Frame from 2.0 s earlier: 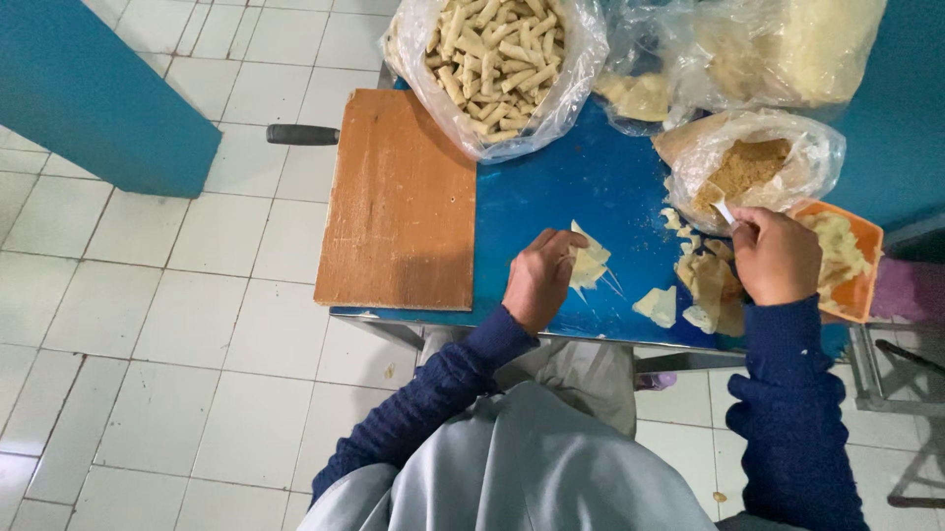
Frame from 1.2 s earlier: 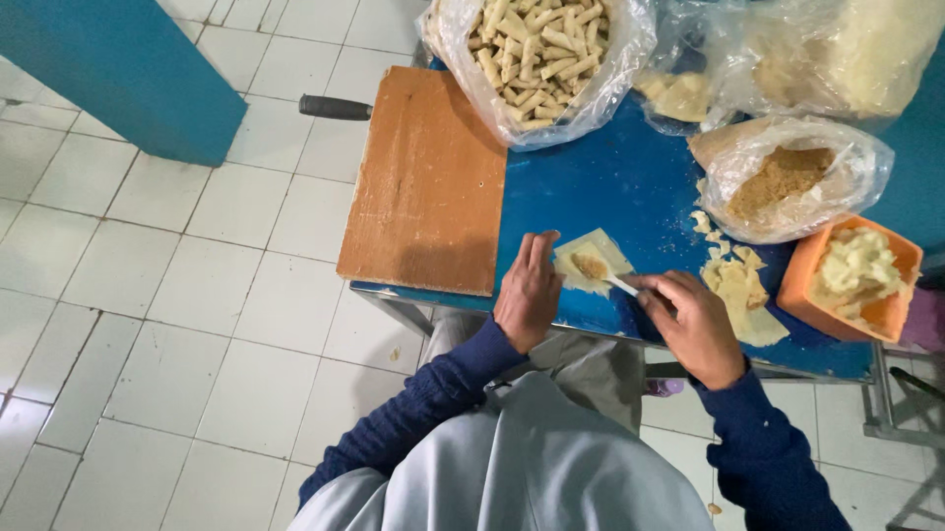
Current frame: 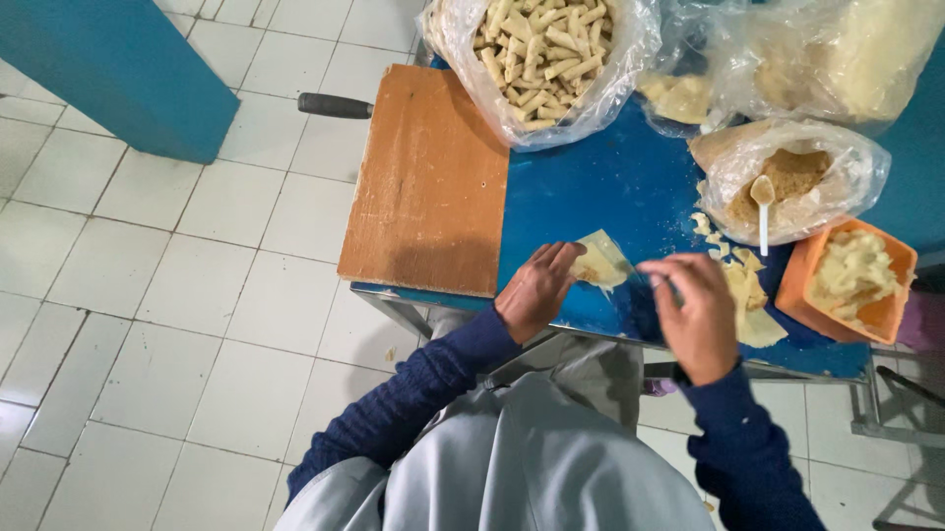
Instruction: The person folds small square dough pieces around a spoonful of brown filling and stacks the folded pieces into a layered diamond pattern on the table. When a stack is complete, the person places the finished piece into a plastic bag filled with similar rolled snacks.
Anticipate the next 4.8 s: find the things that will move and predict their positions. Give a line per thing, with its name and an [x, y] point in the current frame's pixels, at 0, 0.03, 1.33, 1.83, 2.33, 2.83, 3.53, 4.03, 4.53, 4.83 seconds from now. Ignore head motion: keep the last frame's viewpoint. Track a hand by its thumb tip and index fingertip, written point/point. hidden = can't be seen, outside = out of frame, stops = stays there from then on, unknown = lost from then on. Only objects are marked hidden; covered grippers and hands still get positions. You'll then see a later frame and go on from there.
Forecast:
pale dough wrapper for a rolled snack: [594, 265] [594, 265] [585, 267] [587, 263] [583, 264] [584, 245] [605, 208] hidden hidden hidden
left hand: [572, 280]/[582, 252] [572, 279]/[581, 251] [579, 272]/[575, 267] [575, 262]/[581, 256] [575, 255]/[577, 253] [566, 273]/[581, 256] [563, 283]/[582, 263] [574, 252]/[571, 245] [556, 263]/[569, 241] [564, 267]/[573, 237]
right hand: [663, 279]/[658, 269] [641, 288]/[638, 279] [593, 276]/[596, 265] [594, 267]/[593, 261] [589, 271]/[593, 260] [608, 258]/[593, 225] [611, 205]/[606, 174] [765, 209]/[762, 194] [562, 30]/[551, 19] [505, 17]/[510, 9]

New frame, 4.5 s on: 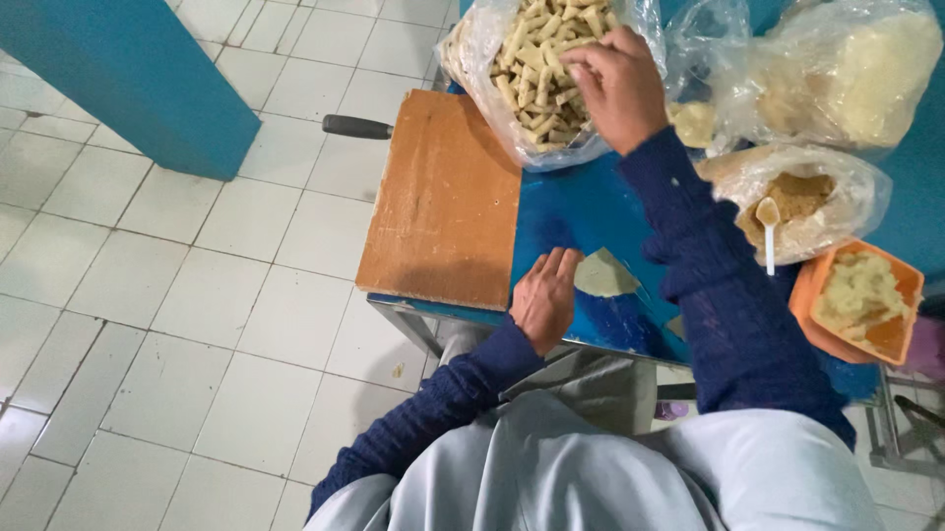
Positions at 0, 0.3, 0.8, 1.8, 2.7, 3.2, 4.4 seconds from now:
pale dough wrapper for a rolled snack: hidden hidden [613, 187] [604, 328] [596, 337] stops
left hand: [565, 281]/[578, 259] [572, 285]/[581, 255] [595, 279]/[577, 237] [589, 341]/[592, 325] [585, 343]/[589, 331] stops
right hand: [572, 59]/[562, 50] [518, 47]/[522, 40] [631, 183]/[623, 170] [614, 336]/[616, 310] [607, 344]/[607, 333] [613, 347]/[613, 325] [645, 356]/[600, 320]

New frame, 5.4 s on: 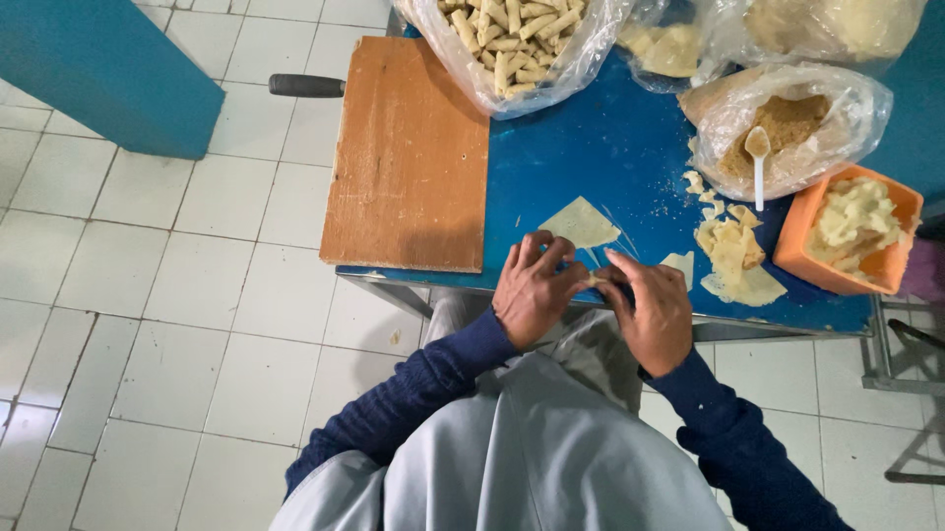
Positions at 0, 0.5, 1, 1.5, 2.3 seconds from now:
pale flat dough wrapper: [580, 224] [580, 224] [580, 224] [621, 230] [579, 246]
left hand: [580, 289]/[585, 278] [579, 276]/[584, 260] [562, 226]/[554, 215] [611, 229]/[601, 220] [551, 247]/[552, 216]
right hand: [603, 286]/[609, 255] [611, 277]/[600, 248] [696, 98]/[710, 34] [761, 192]/[784, 173] [788, 203]/[784, 189]

